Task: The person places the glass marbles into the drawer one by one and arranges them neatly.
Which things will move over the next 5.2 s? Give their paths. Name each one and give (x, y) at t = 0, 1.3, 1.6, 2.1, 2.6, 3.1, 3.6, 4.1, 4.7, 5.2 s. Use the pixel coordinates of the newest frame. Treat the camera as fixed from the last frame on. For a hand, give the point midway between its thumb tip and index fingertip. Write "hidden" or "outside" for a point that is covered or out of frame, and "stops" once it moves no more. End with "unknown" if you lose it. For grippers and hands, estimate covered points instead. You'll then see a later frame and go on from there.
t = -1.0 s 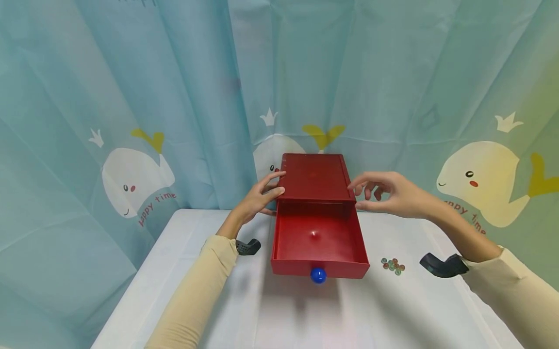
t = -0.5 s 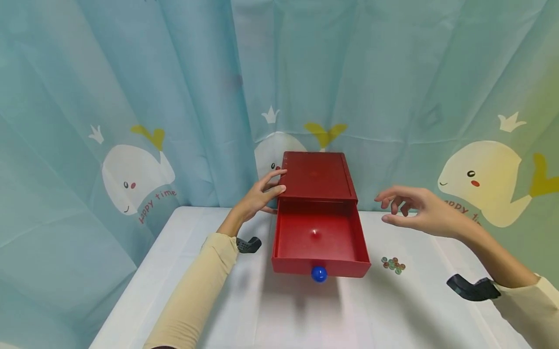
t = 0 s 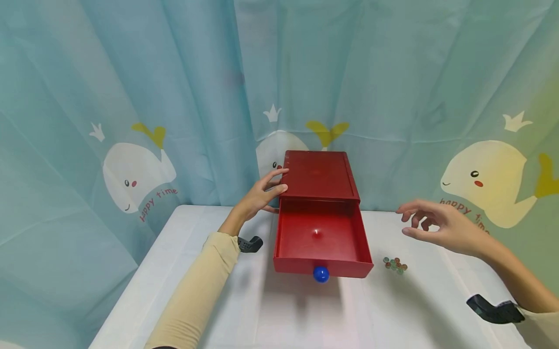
right hand: (402, 227) (411, 238) (411, 240) (411, 246) (410, 251) (409, 257) (407, 265) (405, 268) stops

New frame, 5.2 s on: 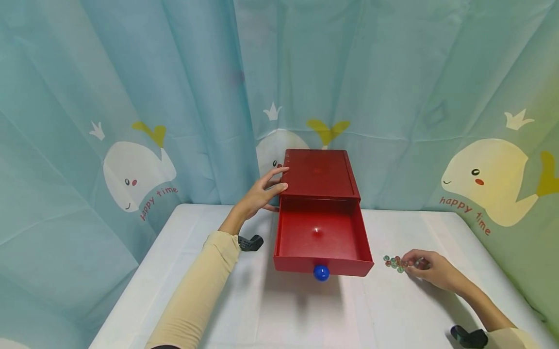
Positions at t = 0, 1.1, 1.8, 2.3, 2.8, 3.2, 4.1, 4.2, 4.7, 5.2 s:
amber glass marble: (404, 266) (405, 266) (406, 265) (409, 247) (411, 225) (413, 211) (401, 197) (395, 194) (368, 188) (339, 187)
right hand: (405, 268) (405, 269) (407, 266) (411, 250) (413, 231) (416, 216) (404, 203) (398, 201) (371, 194) (342, 192)

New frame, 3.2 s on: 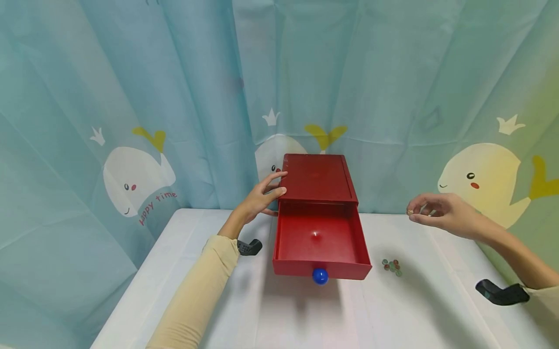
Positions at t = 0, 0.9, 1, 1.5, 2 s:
amber glass marble: (410, 213) (398, 199) (392, 197) (365, 191) (336, 190)
right hand: (413, 219) (401, 206) (395, 204) (368, 197) (340, 195)

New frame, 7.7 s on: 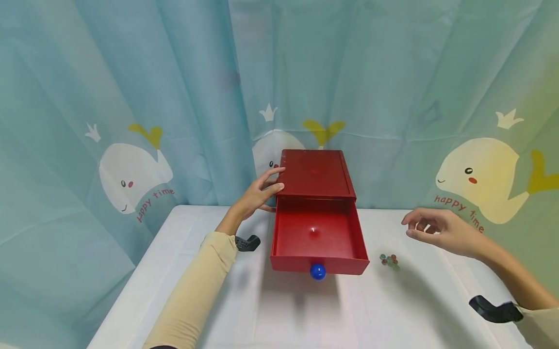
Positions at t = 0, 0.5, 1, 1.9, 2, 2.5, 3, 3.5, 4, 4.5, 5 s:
green glass marble: (396, 268) (396, 268) (396, 268) (396, 268) (396, 268) (396, 268) (396, 268) (397, 268) (398, 269) (403, 264) (408, 248)
right hand: (407, 232) (406, 257) (403, 266) (399, 271) (399, 271) (399, 272) (399, 271) (399, 273) (400, 272) (405, 266) (410, 252)

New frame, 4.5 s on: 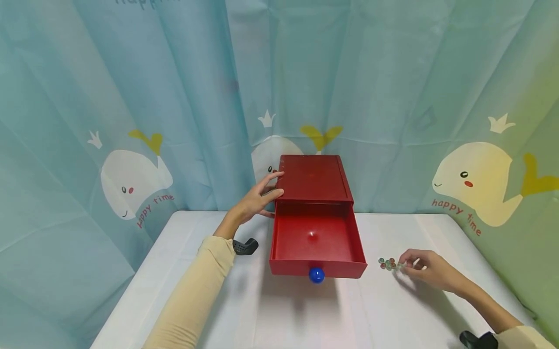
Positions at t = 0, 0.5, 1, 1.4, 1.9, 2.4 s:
green glass marble: (401, 267) (405, 250) (406, 231) (406, 208) (391, 183) (365, 176)
right hand: (403, 269) (407, 255) (409, 235) (409, 213) (394, 189) (368, 180)

